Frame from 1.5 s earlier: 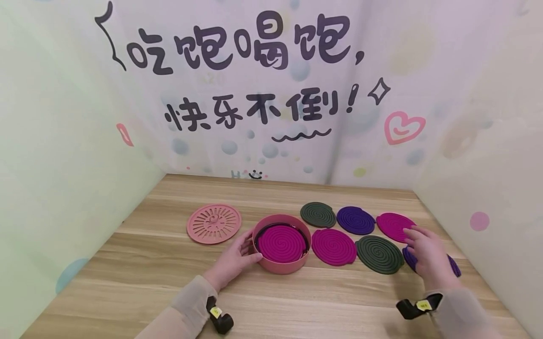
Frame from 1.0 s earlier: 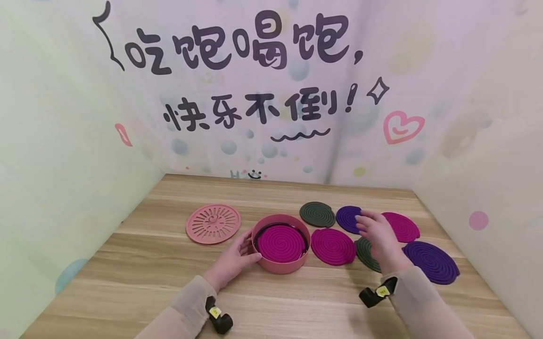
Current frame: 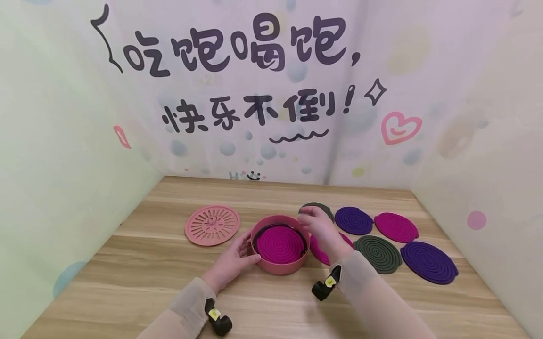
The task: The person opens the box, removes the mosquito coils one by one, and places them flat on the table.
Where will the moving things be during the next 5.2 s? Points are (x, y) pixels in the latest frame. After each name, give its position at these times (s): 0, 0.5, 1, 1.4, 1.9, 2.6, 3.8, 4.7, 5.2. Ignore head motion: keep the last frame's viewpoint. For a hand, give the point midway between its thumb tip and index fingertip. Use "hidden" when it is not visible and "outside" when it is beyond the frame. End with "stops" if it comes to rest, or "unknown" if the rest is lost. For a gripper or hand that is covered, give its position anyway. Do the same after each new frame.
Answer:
magenta mosquito coil: (281, 245) (281, 245) (280, 245) (279, 245) (279, 245) (277, 243) (276, 242) (277, 242) (284, 234)
right hand: (298, 213) (286, 221) (282, 224) (283, 224) (284, 223) (284, 224) (282, 229) (283, 227) (293, 220)

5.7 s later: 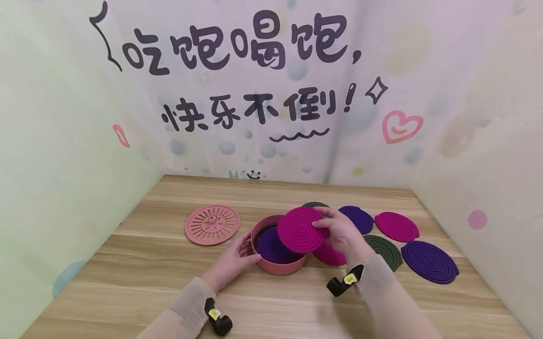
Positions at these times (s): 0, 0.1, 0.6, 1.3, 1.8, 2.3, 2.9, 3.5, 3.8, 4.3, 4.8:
magenta mosquito coil: (302, 230) (308, 230) (331, 236) (350, 260) (355, 285) (360, 294) (360, 295) (359, 296) (358, 297) (358, 302) (358, 302)
right hand: (311, 216) (317, 217) (337, 223) (354, 243) (356, 263) (358, 274) (361, 273) (363, 270) (363, 269) (347, 245) (312, 223)

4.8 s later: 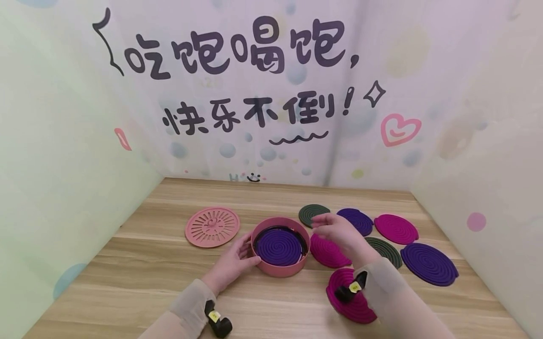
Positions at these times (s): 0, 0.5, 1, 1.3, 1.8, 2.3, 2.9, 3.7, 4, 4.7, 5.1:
right hand: (311, 225) (290, 223) (283, 226) (282, 227) (281, 228) (281, 229) (282, 226) (283, 224) (283, 226) stops

